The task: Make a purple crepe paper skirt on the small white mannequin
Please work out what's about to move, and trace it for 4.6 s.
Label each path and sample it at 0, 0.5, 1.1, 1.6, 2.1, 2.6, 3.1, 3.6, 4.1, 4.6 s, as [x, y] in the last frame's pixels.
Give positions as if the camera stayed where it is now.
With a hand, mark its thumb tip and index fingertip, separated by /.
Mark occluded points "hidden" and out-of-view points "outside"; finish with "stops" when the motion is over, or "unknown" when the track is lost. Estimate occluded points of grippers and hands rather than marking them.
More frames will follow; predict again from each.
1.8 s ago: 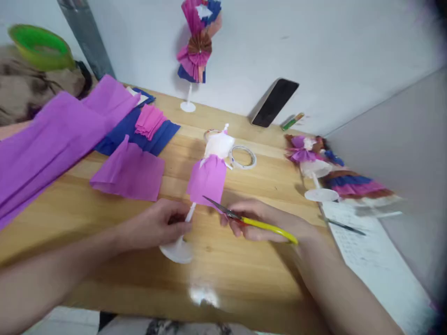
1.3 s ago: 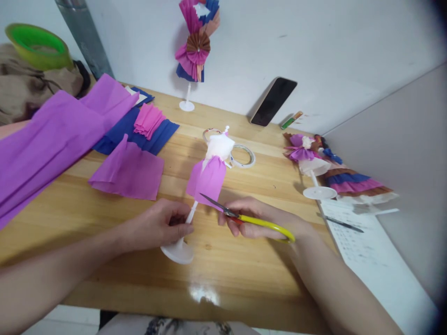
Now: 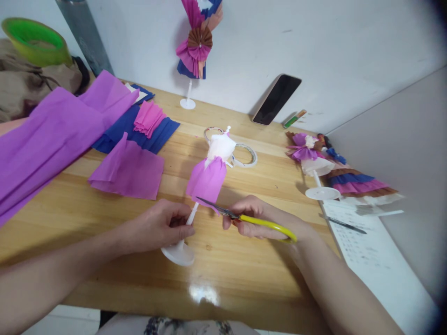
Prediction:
small white mannequin with purple skirt: [206, 186] [205, 186] [206, 187] [206, 187] [206, 187] [207, 187] [206, 187] [205, 187] [201, 185] [196, 180]
scissors with yellow and red handles: [242, 218] [243, 217] [243, 220] [241, 218] [241, 219] [243, 219] [242, 217] [243, 217] [249, 227] [240, 196]
left hand: [189, 236]/[178, 241] [189, 237]/[178, 240] [189, 238]/[178, 241] [190, 239]/[179, 242] [190, 241]/[179, 242] [189, 239]/[180, 242] [189, 238]/[180, 241] [189, 239]/[179, 242] [192, 233]/[180, 237] [192, 224]/[178, 230]
right hand: [231, 234]/[224, 236] [231, 234]/[227, 236] [233, 239]/[224, 236] [232, 238]/[226, 237] [232, 242]/[227, 239] [232, 238]/[226, 236] [233, 234]/[229, 237] [228, 234]/[231, 237] [241, 261]/[234, 244] [244, 207]/[230, 188]

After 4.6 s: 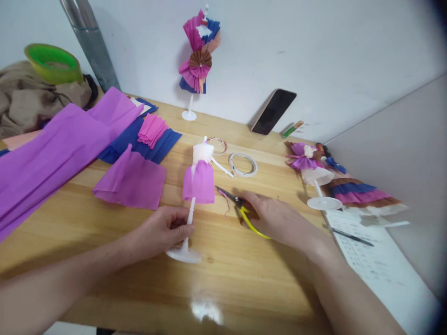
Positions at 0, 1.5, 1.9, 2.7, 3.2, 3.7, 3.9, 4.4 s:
scissors with yellow and red handles: [242, 207] [241, 204] [241, 204] [241, 204] [245, 206] [246, 199] [234, 200] [209, 200]
small folded purple crepe paper sheet: [133, 181] [146, 168] [161, 185] [171, 177] [152, 164] [152, 168] [148, 171] [155, 180]
left hand: [193, 235]/[179, 241] [139, 168]/[133, 167] [154, 179]/[155, 172] [156, 181]/[156, 170] [146, 172]/[138, 172] [145, 175]/[147, 176] [142, 173]/[150, 171] [146, 180]/[150, 176]
right hand: [246, 217]/[231, 198] [172, 219]/[178, 228] [168, 183]/[164, 166] [197, 160]/[198, 162] [252, 217]/[249, 212] [238, 218]/[232, 195] [230, 226]/[220, 196] [215, 223]/[198, 193]

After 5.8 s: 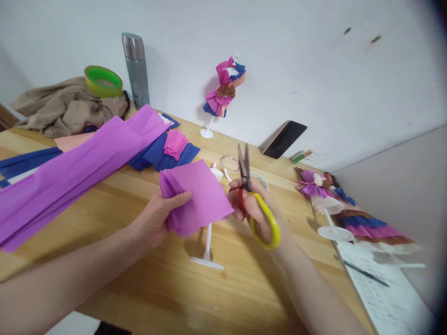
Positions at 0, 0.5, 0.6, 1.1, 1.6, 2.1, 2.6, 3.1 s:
scissors with yellow and red handles: [250, 197] [246, 229] [242, 231] [258, 226] [238, 232] [235, 232] [235, 229] [233, 229]
small folded purple crepe paper sheet: [194, 196] [182, 185] [183, 186] [175, 175] [186, 189] stops
left hand: [192, 195]/[187, 187] [173, 184]/[175, 183] [175, 185]/[177, 183] [165, 178]/[169, 176] [180, 188]/[180, 184] [180, 189]/[182, 186] [182, 188]/[181, 185] [182, 188]/[181, 182]
right hand: [238, 198]/[227, 192] [235, 249]/[229, 237] [228, 250]/[224, 239] [248, 244]/[238, 236] [229, 250]/[219, 242] [223, 252]/[212, 241] [218, 245]/[221, 250] [215, 244]/[218, 247]

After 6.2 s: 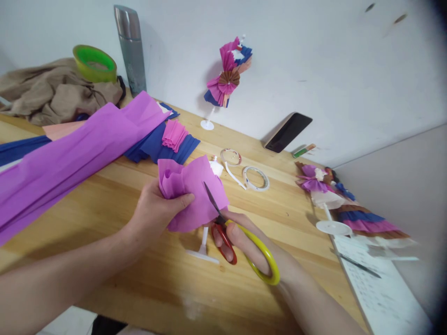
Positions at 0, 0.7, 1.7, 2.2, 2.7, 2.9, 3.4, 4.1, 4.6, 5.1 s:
small folded purple crepe paper sheet: [191, 194] [191, 195] [186, 193] [191, 204] [191, 208] [191, 208] [189, 205] [191, 209] [191, 208] [194, 211]
left hand: [193, 201]/[181, 196] [191, 202]/[180, 200] [188, 186]/[180, 183] [195, 196]/[186, 195] [195, 201]/[189, 199] [195, 201]/[189, 197] [194, 198]/[187, 196] [197, 202]/[189, 200] [197, 201]/[189, 198] [199, 204]/[192, 203]
right hand: [225, 230]/[211, 243] [219, 230]/[213, 242] [210, 235]/[213, 245] [220, 239]/[207, 244] [219, 240]/[206, 247] [218, 242]/[209, 250] [218, 241]/[205, 246] [216, 237]/[212, 246] [208, 230]/[215, 249] [221, 238]/[205, 244]

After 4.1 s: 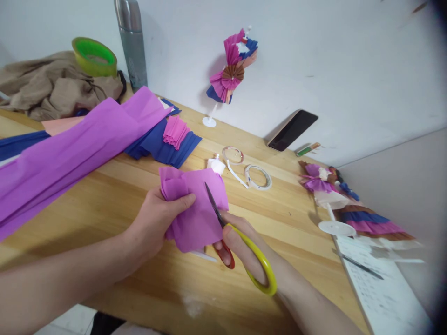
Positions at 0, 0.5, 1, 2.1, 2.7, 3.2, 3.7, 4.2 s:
scissors with yellow and red handles: [229, 232] [231, 232] [234, 233] [235, 229] [237, 229] [253, 234] [325, 235] [340, 282]
small folded purple crepe paper sheet: [193, 207] [193, 206] [195, 210] [199, 218] [198, 215] [191, 204] [153, 183] [132, 172]
narrow purple crepe paper strip: hidden hidden hidden hidden hidden [218, 198] [241, 189] [248, 234]
left hand: [198, 200]/[190, 198] [199, 199]/[191, 196] [200, 203]/[193, 201] [207, 211]/[200, 211] [207, 209]/[199, 206] [199, 196]/[189, 190] [161, 176]/[158, 166] [221, 229]/[229, 207]
right hand: [217, 237]/[213, 245] [209, 229]/[216, 248] [223, 238]/[206, 242] [228, 231]/[215, 246] [223, 224]/[226, 249] [240, 220]/[224, 243] [345, 221]/[275, 245] [404, 302]/[281, 295]

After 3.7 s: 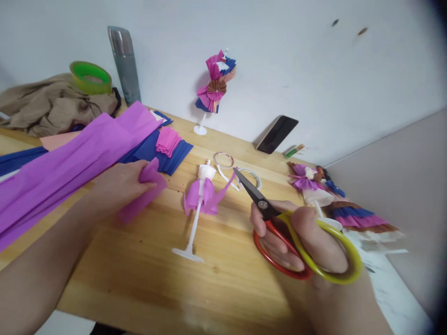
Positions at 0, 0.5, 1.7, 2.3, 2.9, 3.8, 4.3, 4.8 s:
scissors with yellow and red handles: [279, 223] [281, 256] [248, 215] [241, 220] stops
small folded purple crepe paper sheet: [145, 190] [129, 181] stops
narrow purple crepe paper strip: [223, 191] [229, 231] [164, 188] [164, 197] [167, 198] hidden hidden hidden
white tape roll: [251, 179] [251, 179] [251, 179] [251, 179] [248, 178] [266, 156] [294, 150] [273, 156]
white tape backing strip: [225, 177] [225, 177] [225, 177] [225, 177] [225, 177] [243, 181] [250, 193] [250, 193]
left hand: [153, 184]/[150, 174] [203, 227]/[215, 208] [157, 195]/[156, 198] [158, 189]/[149, 198] [166, 184]/[163, 187] [242, 184]/[235, 189] [240, 187]/[250, 186] [246, 178]/[247, 179]
right hand: [299, 211]/[254, 240] [327, 268]/[258, 284] [232, 232]/[234, 216] [224, 236]/[226, 216] [248, 193]/[244, 194] [258, 178]/[258, 180] [280, 172]/[281, 174] [262, 181]/[260, 183]

